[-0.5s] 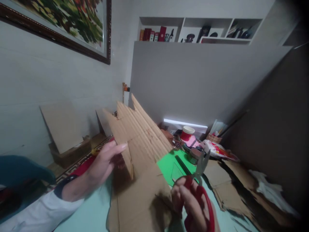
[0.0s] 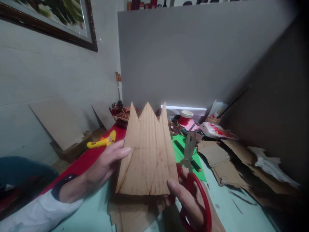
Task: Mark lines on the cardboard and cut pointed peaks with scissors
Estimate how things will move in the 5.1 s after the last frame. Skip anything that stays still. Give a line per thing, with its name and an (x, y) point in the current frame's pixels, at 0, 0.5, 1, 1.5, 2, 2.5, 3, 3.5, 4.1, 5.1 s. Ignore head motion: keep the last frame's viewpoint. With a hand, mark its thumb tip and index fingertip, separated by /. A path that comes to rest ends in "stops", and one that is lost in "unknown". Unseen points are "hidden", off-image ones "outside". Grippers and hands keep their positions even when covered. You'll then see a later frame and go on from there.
cardboard piece with pointed peaks: (147, 151) (153, 147) (154, 144) (127, 119) (139, 130) (142, 133) (141, 129) (142, 132) (143, 134) (139, 131)
red-handled scissors: (190, 177) (187, 179) (189, 177) (173, 185) (157, 192) (155, 191) (156, 193) (153, 194) (150, 194) (152, 187)
left hand: (133, 149)/(140, 144) (135, 155)/(141, 147) (141, 172)/(138, 184) (126, 143)/(124, 149) (135, 160)/(134, 172) (140, 165)/(136, 189) (141, 166)/(134, 194) (140, 166)/(134, 197) (145, 166)/(137, 196) (138, 163)/(139, 182)

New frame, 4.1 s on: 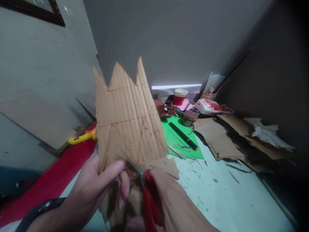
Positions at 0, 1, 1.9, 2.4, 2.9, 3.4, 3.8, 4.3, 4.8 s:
cardboard piece with pointed peaks: (127, 119) (124, 117) (122, 119) (131, 127) (134, 128) (131, 129) (130, 129) (135, 134) (136, 134)
red-handled scissors: (146, 184) (147, 177) (148, 178) (148, 189) (147, 186) (148, 187) (145, 186) (146, 193) (144, 193)
left hand: (132, 159)/(125, 195) (126, 155)/(130, 176) (122, 150)/(122, 167) (125, 161)/(120, 195) (125, 161)/(125, 187) (124, 154)/(126, 173) (122, 152)/(126, 153) (125, 162)/(128, 171) (126, 159)/(126, 180)
right hand: (134, 214)/(138, 186) (135, 186)/(149, 195) (135, 206)/(147, 197) (130, 212)/(148, 212) (137, 202)/(151, 207) (137, 193)/(139, 205) (130, 202)/(144, 209) (130, 211)/(126, 209) (128, 203)/(138, 218)

